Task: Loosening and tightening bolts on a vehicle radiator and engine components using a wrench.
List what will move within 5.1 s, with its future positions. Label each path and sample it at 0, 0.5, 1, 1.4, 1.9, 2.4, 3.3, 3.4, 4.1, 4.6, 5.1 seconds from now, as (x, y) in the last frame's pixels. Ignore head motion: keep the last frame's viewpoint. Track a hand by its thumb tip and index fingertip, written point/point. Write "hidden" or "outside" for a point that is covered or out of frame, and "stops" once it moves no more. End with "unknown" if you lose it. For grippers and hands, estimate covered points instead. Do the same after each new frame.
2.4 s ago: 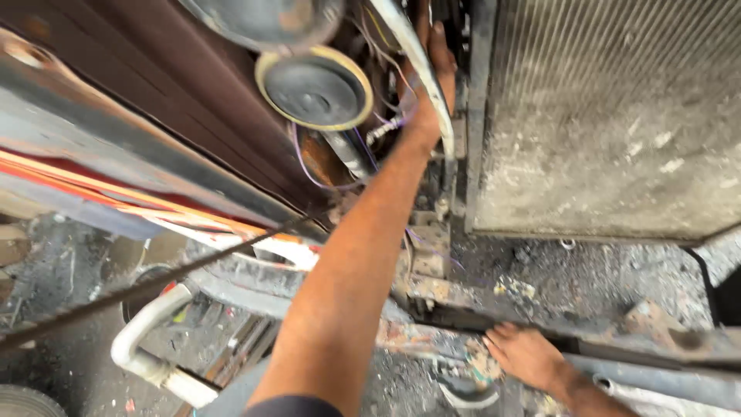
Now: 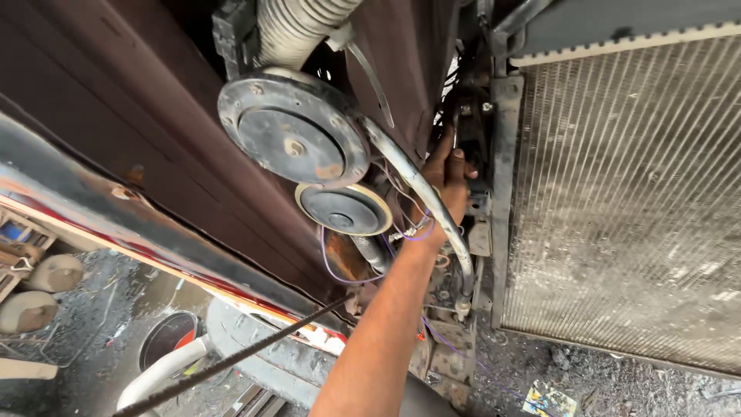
metal wrench: (455, 139) (451, 119) (451, 113) (450, 113) (451, 119) (454, 120) (469, 148) (469, 143) (464, 151) (462, 127) (474, 153)
left hand: (459, 152)/(453, 122) (454, 124)/(446, 101) (453, 121)/(448, 93) (455, 122)/(450, 97) (456, 127)/(449, 98) (462, 132)/(450, 101) (454, 105)/(456, 98) (450, 103)/(460, 102) (465, 122)/(455, 88) (466, 132)/(455, 93) (463, 123)/(453, 94)

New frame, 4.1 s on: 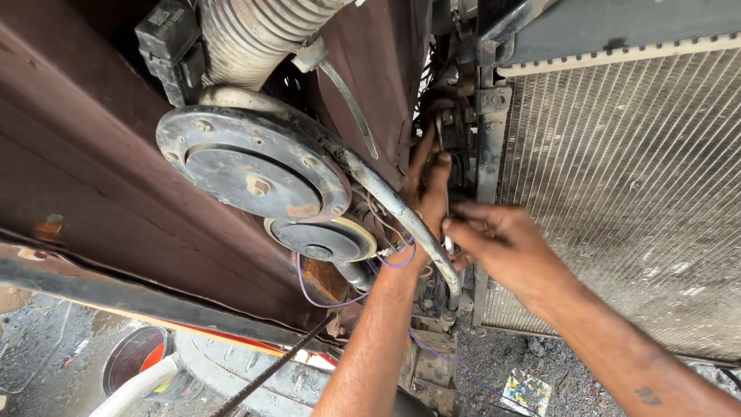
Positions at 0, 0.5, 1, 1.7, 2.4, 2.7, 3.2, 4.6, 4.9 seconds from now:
metal wrench: (445, 185) (441, 161) (455, 191) (455, 164) (445, 161) (455, 189) (458, 175) (445, 162) (452, 179)
left hand: (444, 157)/(433, 120) (446, 167)/(433, 128) (443, 160)/(431, 128) (434, 140)/(449, 136) (448, 165)/(432, 125) (444, 158)/(426, 126) (444, 149)/(437, 119) (449, 166)/(434, 124) (450, 157)/(438, 119)
right hand: (450, 236)/(446, 227) (452, 245)/(442, 244) (470, 215)/(454, 229) (463, 170)/(452, 191) (456, 237)/(446, 243) (464, 216)/(455, 231) (468, 188)/(456, 207) (453, 223)/(444, 228) (452, 205)/(446, 215)

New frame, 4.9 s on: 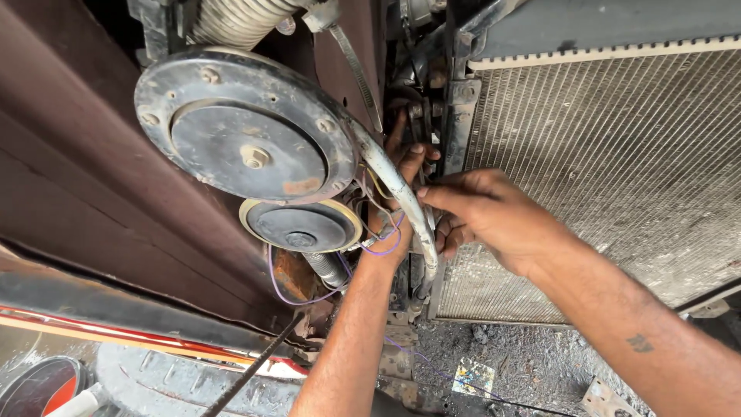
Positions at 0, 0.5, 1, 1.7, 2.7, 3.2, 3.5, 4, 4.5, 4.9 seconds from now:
metal wrench: (423, 174) (421, 162) (410, 152) (425, 174) (406, 150) (418, 162) (414, 159) (408, 149) (423, 153) (410, 166)
left hand: (421, 151)/(405, 117) (416, 149)/(406, 114) (414, 165)/(404, 124) (422, 151)/(409, 118) (412, 161)/(399, 125) (410, 153)/(400, 114) (405, 157)/(404, 133) (411, 164)/(400, 126) (401, 156)/(401, 142) (396, 138)/(399, 110)
right hand: (424, 197)/(418, 209) (421, 177)/(416, 194) (413, 222)/(420, 216) (428, 201)/(424, 218) (415, 216)/(420, 214) (420, 171)/(417, 189) (413, 174)/(407, 193) (414, 217)/(420, 219) (430, 159)/(420, 176) (413, 199)/(408, 208)

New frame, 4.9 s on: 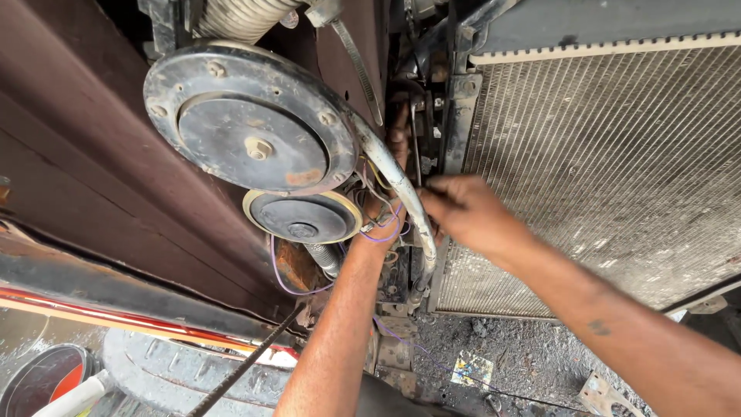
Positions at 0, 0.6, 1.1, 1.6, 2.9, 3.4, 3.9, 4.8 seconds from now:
left hand: (404, 133)/(406, 105) (425, 151)/(406, 113) (410, 165)/(400, 122) (402, 165)/(401, 140) (404, 153)/(401, 115) (402, 150)/(405, 113) (403, 152)/(403, 119) (400, 164)/(398, 132)
right hand: (420, 196)/(415, 205) (421, 201)/(410, 207) (416, 182)/(411, 193) (422, 206)/(411, 207) (416, 185)/(409, 201) (418, 198)/(416, 201) stops

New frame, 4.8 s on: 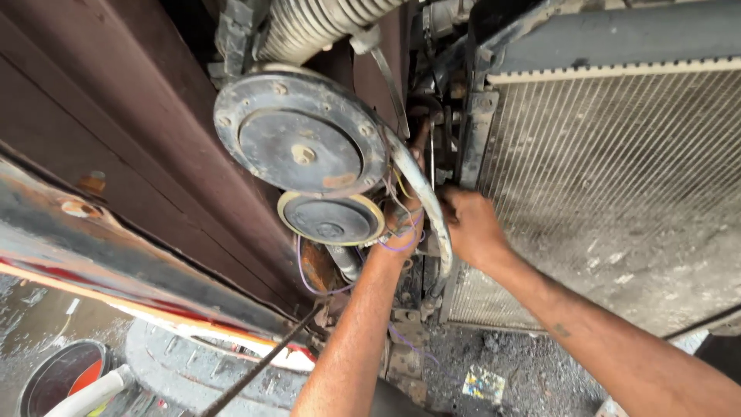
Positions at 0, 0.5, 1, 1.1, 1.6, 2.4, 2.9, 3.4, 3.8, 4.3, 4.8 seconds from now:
metal wrench: (432, 164) (430, 173) (430, 172) (430, 171) (436, 162) (430, 166) (441, 155) (441, 169) (439, 168) (450, 155) (429, 165)
left hand: (419, 176)/(416, 145) (416, 166)/(422, 146) (420, 179)/(418, 132) (411, 160)/(420, 128) (421, 176)/(418, 153) (419, 161)/(426, 126) (412, 157)/(421, 155) (416, 161)/(422, 130) (425, 166)/(430, 135) (418, 183)/(413, 157) (418, 152)/(425, 126)
right hand: (435, 208)/(435, 206) (429, 206)/(419, 218) (431, 200)/(426, 219) (431, 194)/(427, 216) (438, 158)/(430, 172) (432, 215)/(431, 218) (440, 159)/(433, 176) (437, 179)/(434, 195) (439, 210)/(438, 216) (453, 150)/(442, 164) (434, 204)/(431, 209)

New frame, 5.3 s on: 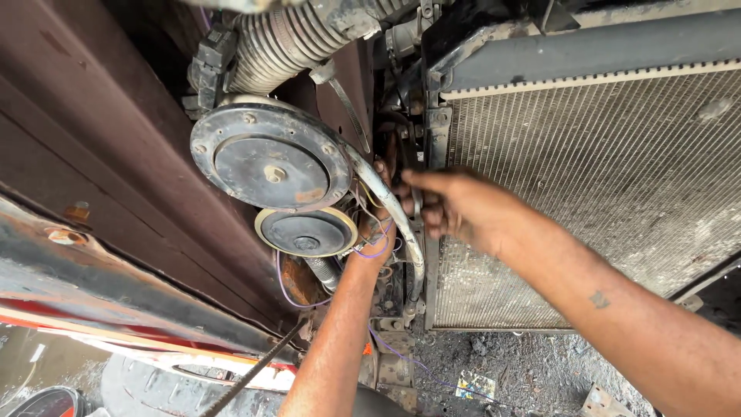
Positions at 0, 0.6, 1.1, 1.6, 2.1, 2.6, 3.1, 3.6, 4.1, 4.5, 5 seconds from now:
metal wrench: (411, 177) (399, 179) (410, 186) (402, 183) (399, 182) (401, 182) (397, 172) (396, 168) (401, 168) (398, 164) (397, 149)
left hand: (388, 180)/(390, 160) (390, 177)/(390, 147) (390, 187)/(384, 162) (387, 176)/(392, 148) (391, 183)/(385, 149) (394, 191)/(380, 163) (394, 187)/(383, 157) (388, 169)/(388, 142) (385, 173)/(388, 145) (381, 177)/(384, 158) (389, 186)/(387, 165)
right hand: (409, 179)/(405, 192) (400, 223)/(406, 225) (406, 183)/(402, 199) (399, 224)/(402, 224) (397, 208)/(393, 220) (400, 175)/(394, 188) (391, 199)/(396, 193) (396, 200)/(396, 195) (400, 176)/(391, 199) (404, 165)/(392, 179) (390, 163)/(388, 168)

